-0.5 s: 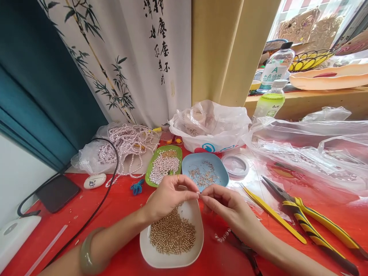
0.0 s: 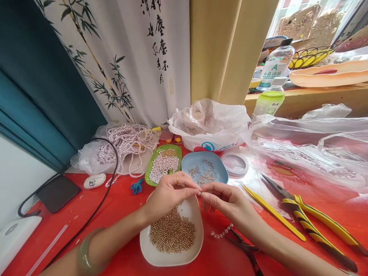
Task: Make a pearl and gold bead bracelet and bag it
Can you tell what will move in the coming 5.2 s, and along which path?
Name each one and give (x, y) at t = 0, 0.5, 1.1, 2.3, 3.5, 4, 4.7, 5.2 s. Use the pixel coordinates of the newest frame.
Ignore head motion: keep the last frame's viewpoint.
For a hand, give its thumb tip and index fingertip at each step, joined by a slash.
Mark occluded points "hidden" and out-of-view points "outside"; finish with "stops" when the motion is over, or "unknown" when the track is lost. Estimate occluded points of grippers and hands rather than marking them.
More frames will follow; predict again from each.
pearl and gold bead strand: (220, 235) (221, 231) (216, 228) (221, 221) (217, 223) (218, 223) (217, 226) (216, 227)
left hand: (199, 190)/(201, 192) (198, 185)/(200, 188) (198, 187)/(200, 189) (179, 178)/(181, 180) (172, 175)/(175, 175) (178, 172)/(179, 174) (195, 185)/(193, 183) (195, 186)/(194, 184)
right hand: (201, 195)/(198, 199) (201, 196)/(202, 206) (199, 195)/(198, 197) (209, 179)/(209, 184) (203, 184)/(206, 191) (203, 185)/(206, 194) (202, 198)/(205, 206) (202, 199)/(205, 206)

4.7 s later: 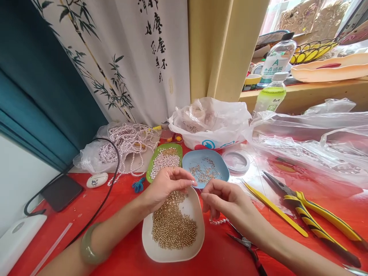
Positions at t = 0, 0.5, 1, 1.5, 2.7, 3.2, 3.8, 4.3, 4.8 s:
left hand: (195, 182)/(194, 181) (195, 184)/(194, 182) (173, 169)/(176, 171) (181, 193)/(186, 200) (192, 185)/(192, 183) (195, 186)/(195, 188) (195, 188)/(194, 187) (196, 190)/(196, 189) (168, 164)/(170, 162)

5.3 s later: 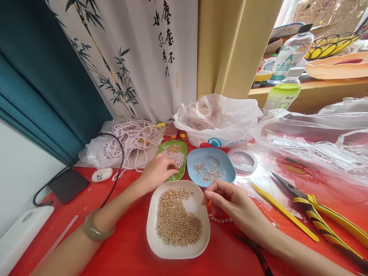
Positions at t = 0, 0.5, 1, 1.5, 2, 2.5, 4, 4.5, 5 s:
pearl and gold bead strand: (220, 221) (221, 222) (223, 223) (222, 223) (222, 224) (221, 226) (222, 224) (224, 226) (213, 207)
left hand: (178, 170)/(178, 172) (197, 179)/(197, 177) (199, 183)/(198, 179) (201, 187)/(197, 183) (202, 191)/(197, 187) (201, 192)/(197, 189) (205, 198)/(201, 194) (204, 189)/(205, 191) (201, 184)/(199, 188)
right hand: (205, 191)/(206, 203) (202, 194)/(207, 206) (203, 194)/(210, 207) (202, 195)/(209, 206) (203, 196)/(210, 207) (204, 200)/(208, 210) (204, 197)/(204, 205) (203, 193)/(200, 198) (205, 192)/(206, 200)

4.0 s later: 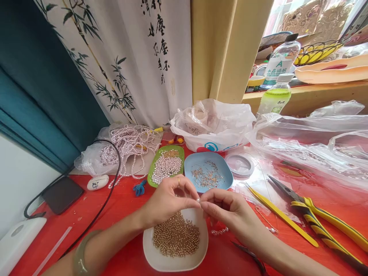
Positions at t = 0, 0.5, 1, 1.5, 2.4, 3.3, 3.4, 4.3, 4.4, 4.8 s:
pearl and gold bead strand: (219, 232) (221, 234) (209, 214) (209, 217) (229, 212) (227, 209) (226, 209) (222, 211) stops
left hand: (201, 204)/(197, 200) (200, 196)/(201, 198) (197, 191)/(195, 195) (196, 189)/(194, 195) (179, 178)/(180, 177) (181, 198)/(187, 204) (178, 199)/(183, 206) (178, 206)/(179, 213) (177, 205)/(179, 213) (175, 206)/(175, 211)
right hand: (200, 204)/(200, 212) (199, 200)/(196, 205) (202, 199)/(202, 206) (200, 201)/(201, 208) (216, 177)/(219, 184) (215, 177)/(219, 184) (214, 178)/(219, 185) (212, 190)/(216, 198) stops

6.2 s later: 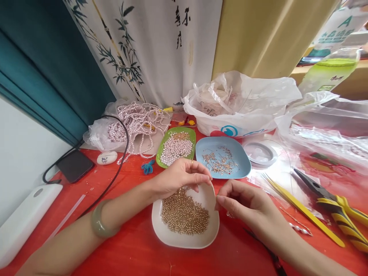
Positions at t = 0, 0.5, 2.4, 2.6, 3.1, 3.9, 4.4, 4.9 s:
pearl and gold bead strand: (231, 215) (234, 216) (234, 211) (238, 213) (235, 206) (238, 197) (244, 207) (243, 212)
left hand: (212, 180)/(211, 180) (213, 179)/(212, 180) outside (193, 182)/(196, 187) (197, 194)/(203, 199) (211, 172)/(208, 173) (212, 175)/(213, 170) (227, 192)/(224, 187)
right hand: (217, 195)/(222, 209) (218, 194)/(223, 206) (220, 186)/(221, 197) (220, 185)/(222, 195) (220, 187)/(219, 192) (217, 195)/(217, 205) (225, 182)/(226, 192) (223, 183)/(228, 192)

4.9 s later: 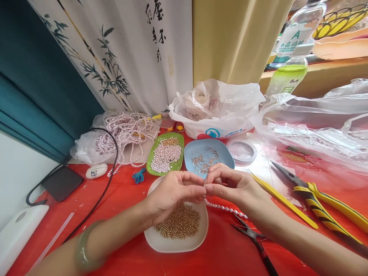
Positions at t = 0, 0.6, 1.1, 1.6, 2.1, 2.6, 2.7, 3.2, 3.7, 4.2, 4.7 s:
pearl and gold bead strand: (223, 207) (203, 187) (195, 174) (191, 167) (193, 164) (193, 164) (194, 165) (194, 165) (195, 167) (195, 168) (197, 172)
left hand: (209, 191)/(208, 187) (183, 158)/(180, 160) (166, 145)/(164, 145) (161, 142)/(160, 141) (162, 143)/(160, 143) (166, 146)/(164, 146) (167, 147)/(165, 146) (172, 148)/(168, 149) (175, 151)/(171, 152) (176, 152)/(172, 153) (178, 154)/(174, 156)
right hand: (204, 182)/(209, 191) (206, 179)/(203, 203) (208, 184)/(202, 195) (214, 190)/(207, 199) (220, 181)/(214, 193) (221, 184)/(224, 198) (221, 184)/(221, 196) (221, 183)/(224, 196) (222, 185)/(223, 194) (220, 185)/(224, 198) (218, 186)/(223, 200)

